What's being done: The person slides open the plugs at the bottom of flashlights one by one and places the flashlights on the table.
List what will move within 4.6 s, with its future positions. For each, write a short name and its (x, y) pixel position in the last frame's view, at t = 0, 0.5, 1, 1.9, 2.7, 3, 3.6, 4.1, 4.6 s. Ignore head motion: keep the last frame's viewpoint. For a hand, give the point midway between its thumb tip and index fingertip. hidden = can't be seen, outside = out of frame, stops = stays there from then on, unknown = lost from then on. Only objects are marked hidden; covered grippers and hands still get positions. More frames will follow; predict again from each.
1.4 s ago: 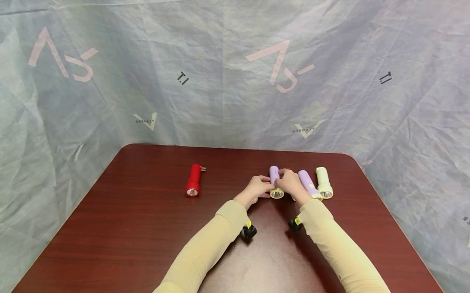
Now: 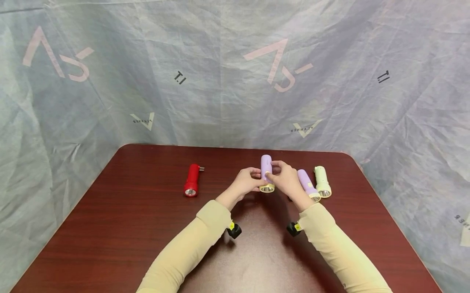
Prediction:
purple flashlight with yellow rim: (267, 173) (263, 172) (260, 170) (257, 169) (261, 173) (261, 174) (259, 175) (257, 178) (256, 178)
left hand: (266, 177) (262, 177) (259, 175) (255, 176) (257, 179) (258, 179) (256, 170) (257, 163) (257, 164)
right hand: (270, 168) (266, 168) (264, 168) (262, 168) (264, 165) (264, 166) (262, 167) (260, 169) (259, 171)

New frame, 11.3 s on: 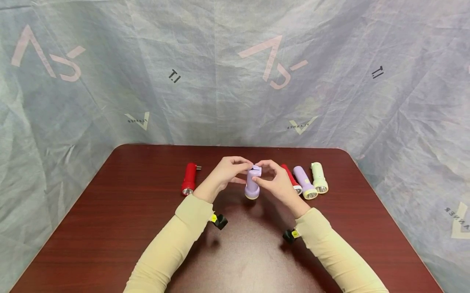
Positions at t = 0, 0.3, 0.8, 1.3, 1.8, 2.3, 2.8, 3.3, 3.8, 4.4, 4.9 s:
purple flashlight with yellow rim: (253, 183) (252, 183) (253, 183) (252, 184) (252, 184) (250, 183) (252, 183) (254, 180) (253, 181) (249, 179) (245, 175)
left hand: (253, 166) (253, 166) (254, 167) (254, 167) (254, 168) (253, 168) (253, 162) (253, 163) (251, 169) (247, 169) (243, 163)
right hand: (255, 173) (255, 174) (255, 174) (254, 174) (254, 174) (251, 173) (254, 169) (258, 163) (256, 164) (252, 164) (250, 168)

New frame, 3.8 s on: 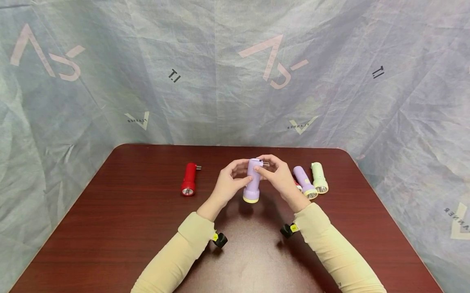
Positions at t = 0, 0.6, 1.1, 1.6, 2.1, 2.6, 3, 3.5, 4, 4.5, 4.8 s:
purple flashlight with yellow rim: (253, 181) (249, 179) (246, 175) (242, 172) (239, 172) (238, 172) (238, 171) (236, 171) (230, 169) (224, 169) (220, 168)
left hand: (251, 169) (247, 169) (243, 163) (240, 160) (236, 160) (235, 167) (233, 175) (233, 179) (226, 176) (220, 174) (217, 174)
right hand: (256, 164) (252, 164) (250, 168) (245, 175) (242, 176) (241, 176) (241, 175) (240, 175) (235, 175) (228, 174) (225, 174)

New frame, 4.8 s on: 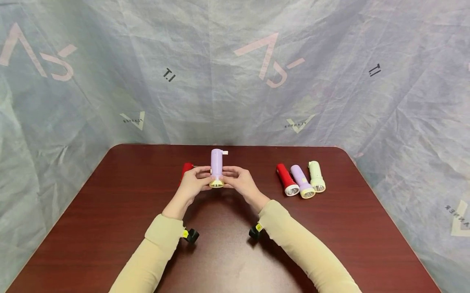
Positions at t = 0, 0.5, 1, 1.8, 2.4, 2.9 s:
purple flashlight with yellow rim: (217, 168) (211, 170) (209, 174) (208, 176) stops
left hand: (214, 173) (208, 174) (205, 177) (207, 181) (206, 179) (212, 165)
right hand: (221, 174) (216, 174) (212, 178) (211, 181) (214, 180) (226, 170)

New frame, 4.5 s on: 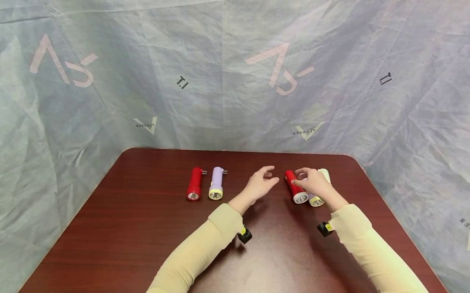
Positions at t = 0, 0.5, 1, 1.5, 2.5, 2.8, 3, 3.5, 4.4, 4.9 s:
red flashlight with white rim: (295, 186) (294, 186) (293, 186) (292, 186) (289, 184) (288, 181) (287, 179) (283, 177) (272, 172) (268, 174)
left hand: (278, 172) (287, 182) (290, 186) (290, 192) (290, 192) (289, 188) (288, 187) (284, 185) (272, 181) (267, 182)
right hand: (295, 177) (297, 183) (297, 185) (297, 188) (293, 186) (292, 183) (292, 181) (287, 179) (275, 176) (272, 179)

